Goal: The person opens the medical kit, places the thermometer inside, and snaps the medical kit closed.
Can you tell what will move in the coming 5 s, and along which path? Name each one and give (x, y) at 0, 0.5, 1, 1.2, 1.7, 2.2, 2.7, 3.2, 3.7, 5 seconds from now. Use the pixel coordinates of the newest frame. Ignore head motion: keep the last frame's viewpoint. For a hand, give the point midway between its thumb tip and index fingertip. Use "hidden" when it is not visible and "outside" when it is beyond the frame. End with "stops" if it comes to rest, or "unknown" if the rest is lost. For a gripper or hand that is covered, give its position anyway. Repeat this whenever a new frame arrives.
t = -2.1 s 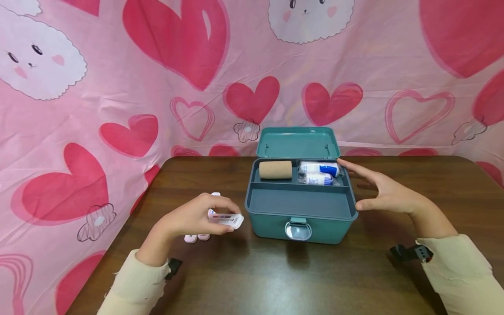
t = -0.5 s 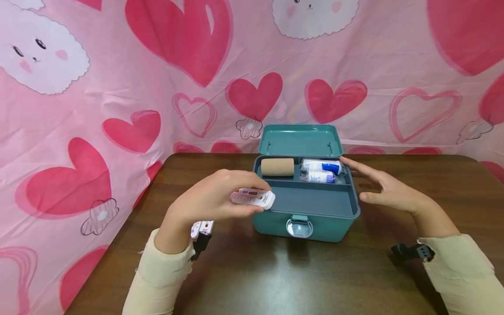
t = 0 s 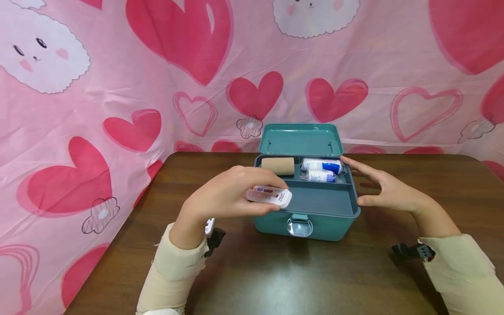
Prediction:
white thermometer: (262, 195) (274, 197) (286, 198) (293, 201) (295, 193) (296, 190) (295, 194) (294, 195) (295, 194) (289, 193)
left hand: (280, 204) (294, 206) (308, 209) (314, 211) (317, 202) (319, 197) (318, 200) (317, 200) (319, 200) (290, 198)

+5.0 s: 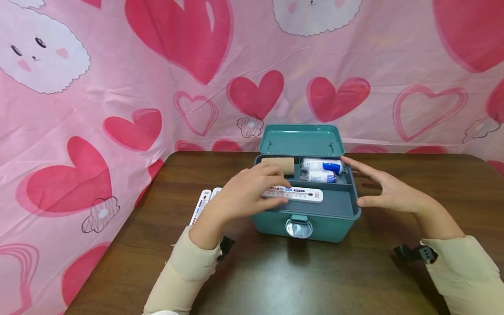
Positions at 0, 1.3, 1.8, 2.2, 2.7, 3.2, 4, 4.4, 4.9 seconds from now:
left hand: (290, 198) (223, 180) (218, 185) (219, 191) (220, 195) (222, 199) stops

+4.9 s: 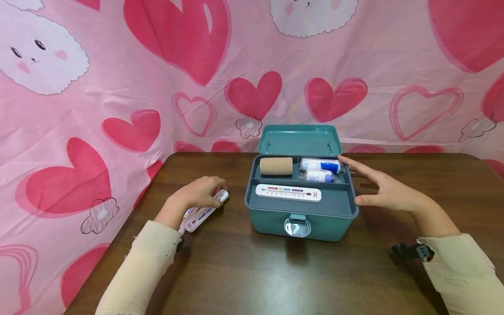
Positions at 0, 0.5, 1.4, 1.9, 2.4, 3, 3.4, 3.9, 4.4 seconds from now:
white thermometer: (207, 211) (208, 210) (212, 207) (210, 206) (217, 199) (223, 191) (225, 189) (229, 187) (235, 184)
left hand: (222, 199) (225, 198) (230, 197) (228, 195) (234, 188) (238, 179) (240, 176) (246, 177) (254, 179)

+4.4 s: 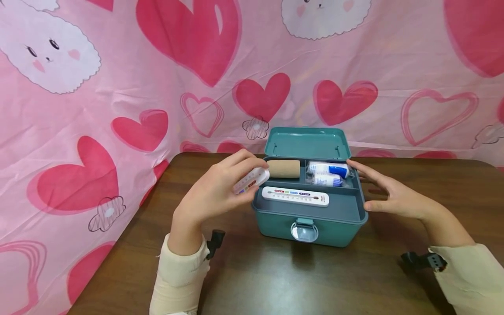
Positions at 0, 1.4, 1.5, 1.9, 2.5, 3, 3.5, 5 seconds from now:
white thermometer: (243, 186) (281, 189) (285, 190) (292, 193) (295, 199) (297, 201) (297, 202) (291, 209)
left hand: (262, 181) (307, 188) (309, 188) (315, 191) (321, 199) (322, 202) (321, 205) (310, 210)

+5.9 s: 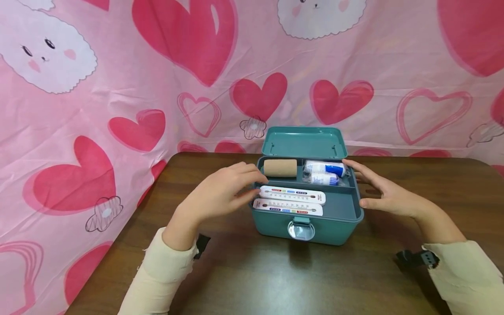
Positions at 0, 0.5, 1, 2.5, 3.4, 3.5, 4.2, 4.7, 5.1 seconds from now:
white thermometer: (193, 214) (193, 214) (193, 214) (193, 213) (193, 214) (193, 214) (194, 208) (193, 200) (192, 199)
left hand: (262, 192) (233, 185) (216, 185) (204, 200) (206, 203) (206, 203) (207, 198) (206, 190) (205, 189)

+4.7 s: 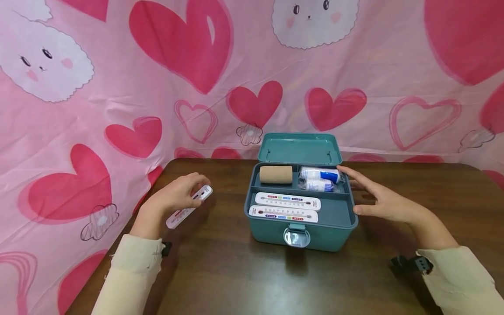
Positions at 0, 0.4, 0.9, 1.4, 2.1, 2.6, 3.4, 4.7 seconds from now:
white thermometer: (189, 207) (188, 205) (198, 197) (210, 194) (233, 191) (254, 195) (279, 202) (292, 208)
left hand: (203, 196) (202, 195) (214, 189) (227, 192) (250, 192) (274, 201) (302, 209) (313, 217)

